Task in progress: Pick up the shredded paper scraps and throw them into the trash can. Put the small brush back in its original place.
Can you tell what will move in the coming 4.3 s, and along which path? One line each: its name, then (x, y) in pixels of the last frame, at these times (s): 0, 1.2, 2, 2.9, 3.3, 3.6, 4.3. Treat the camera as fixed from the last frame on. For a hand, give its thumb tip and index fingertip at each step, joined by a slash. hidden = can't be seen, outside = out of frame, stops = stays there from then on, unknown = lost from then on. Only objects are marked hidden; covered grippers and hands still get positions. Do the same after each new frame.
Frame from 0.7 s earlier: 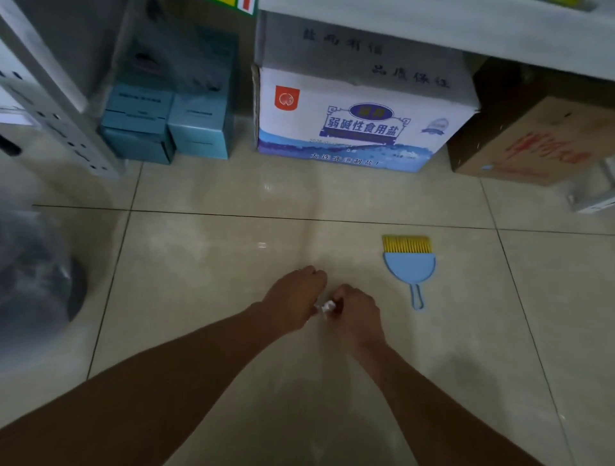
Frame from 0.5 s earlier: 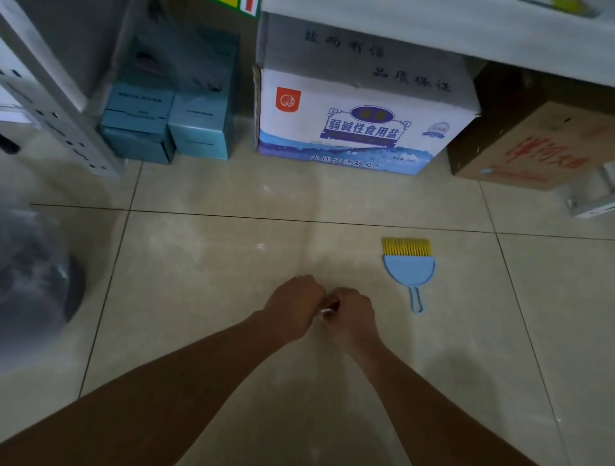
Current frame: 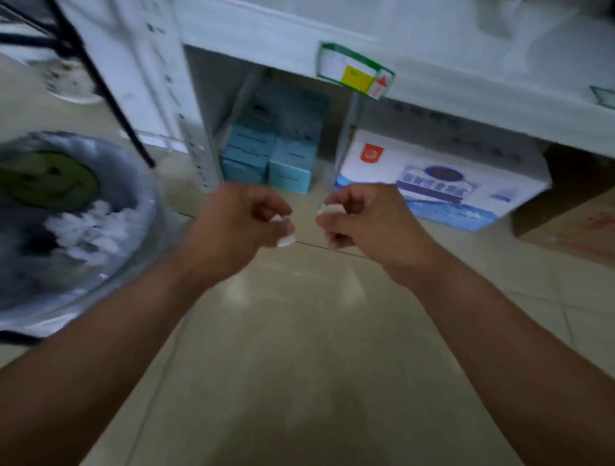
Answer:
small blue brush with yellow bristles: (462, 316) (462, 316) (473, 318) (330, 146) hidden hidden hidden
white paper scraps: (332, 210) (325, 228) hidden hidden hidden hidden hidden
left hand: (293, 227)/(290, 216) (181, 215)/(183, 204) (483, 362)/(461, 361) (377, 164)/(378, 187) unknown
right hand: (320, 220)/(324, 217) (337, 231)/(327, 226) (475, 345)/(478, 344) (423, 224)/(413, 206) unknown

